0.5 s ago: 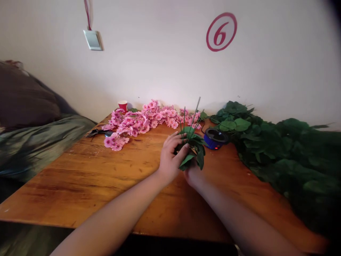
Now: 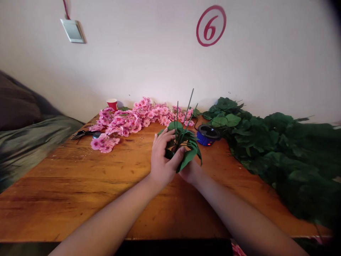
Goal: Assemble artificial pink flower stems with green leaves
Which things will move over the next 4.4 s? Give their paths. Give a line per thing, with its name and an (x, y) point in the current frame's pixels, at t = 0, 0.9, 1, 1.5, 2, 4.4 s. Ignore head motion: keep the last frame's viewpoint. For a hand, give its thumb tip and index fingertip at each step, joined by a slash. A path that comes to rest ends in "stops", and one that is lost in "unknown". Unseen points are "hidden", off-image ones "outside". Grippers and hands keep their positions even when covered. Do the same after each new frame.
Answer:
green leaf stem: (182, 144) (186, 134) (187, 134) (184, 144) (181, 157) (168, 169)
left hand: (186, 150)/(179, 138) (142, 125)/(142, 124) (150, 123)/(145, 119) (159, 122)/(156, 116) (174, 137)/(172, 130) (169, 135)/(169, 142)
right hand: (177, 146)/(169, 144) (181, 142)/(183, 145) (181, 143)/(181, 145) unknown

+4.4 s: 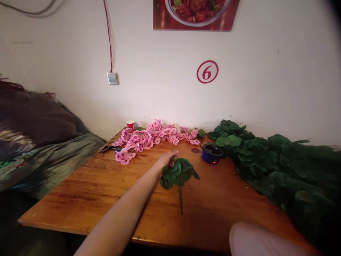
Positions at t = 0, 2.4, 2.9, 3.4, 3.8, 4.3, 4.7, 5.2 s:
pink flower cluster: hidden (148, 134) (145, 135) (153, 128) (203, 98) (215, 116) (207, 129) (205, 122)

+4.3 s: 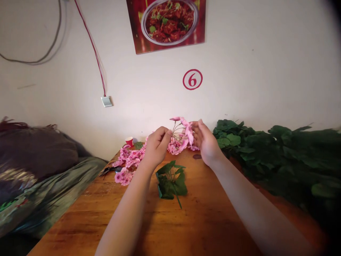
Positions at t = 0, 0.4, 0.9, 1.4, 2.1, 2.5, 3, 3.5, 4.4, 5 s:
pink flower cluster: (183, 131) (186, 141) (182, 135) (187, 142) (197, 137) (190, 137) (181, 136) (180, 136) (181, 138) (180, 142)
left hand: (171, 131)/(169, 141) (174, 135)/(174, 142) (169, 129)/(170, 133) (178, 133)/(177, 137) (189, 142)/(191, 131) (181, 136)/(183, 133) (184, 139)/(181, 132) (178, 137)/(178, 135) (179, 143)/(174, 138) (189, 154)/(185, 127)
right hand: (199, 120)/(187, 125) (197, 123)/(181, 126) (192, 128)/(181, 122) (190, 134)/(189, 120) (205, 124)/(200, 118) (206, 125)/(198, 122) (189, 130)/(187, 125) (183, 129)/(184, 129) (190, 125)/(194, 130) (186, 129)/(193, 136)

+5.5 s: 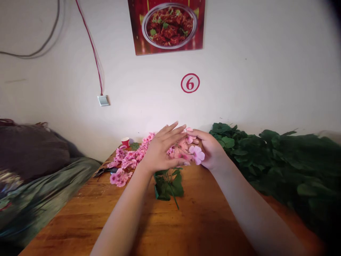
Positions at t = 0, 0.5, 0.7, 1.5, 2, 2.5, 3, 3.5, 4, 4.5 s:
pink flower cluster: (188, 148) (195, 150) (193, 150) (184, 139) (186, 141) (165, 136) (164, 139) (171, 142) (175, 146) (173, 144)
left hand: (189, 166)/(190, 134) (187, 155)/(199, 138) (188, 156)/(197, 135) (180, 138)/(184, 128) (195, 148)/(194, 132) (158, 127)/(166, 127) (158, 132)/(167, 127) (163, 131)/(163, 136) (181, 137)/(177, 139) (172, 130)/(170, 139)
right hand: (187, 132)/(193, 138) (192, 130)/(197, 134) (191, 131)/(192, 134) (201, 127)/(193, 129) (190, 135)/(185, 133) (195, 137)/(183, 133) (195, 142)/(193, 149) (186, 139)/(182, 151) (183, 137)/(180, 151) (180, 135)/(176, 154)

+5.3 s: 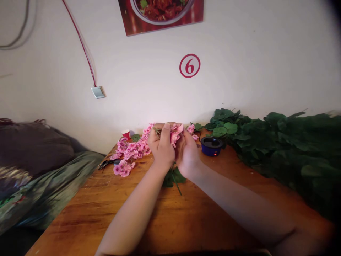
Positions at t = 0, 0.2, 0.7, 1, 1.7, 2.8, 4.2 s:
left hand: (167, 124)/(171, 129) (176, 128)/(177, 131) (183, 131)/(181, 134) (178, 126)/(178, 135) (175, 123)/(174, 134) (175, 128)/(171, 137) (183, 132)/(186, 127)
right hand: (181, 127)/(170, 126) (182, 128)/(174, 129) (184, 125)/(174, 130) (178, 125)/(181, 135) (180, 123)/(180, 128) (180, 122)/(182, 128) (186, 125)/(174, 126)

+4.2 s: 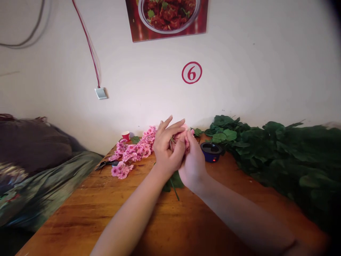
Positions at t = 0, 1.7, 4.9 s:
left hand: (183, 137)/(187, 132) (184, 134)/(182, 136) (190, 128)/(199, 140)

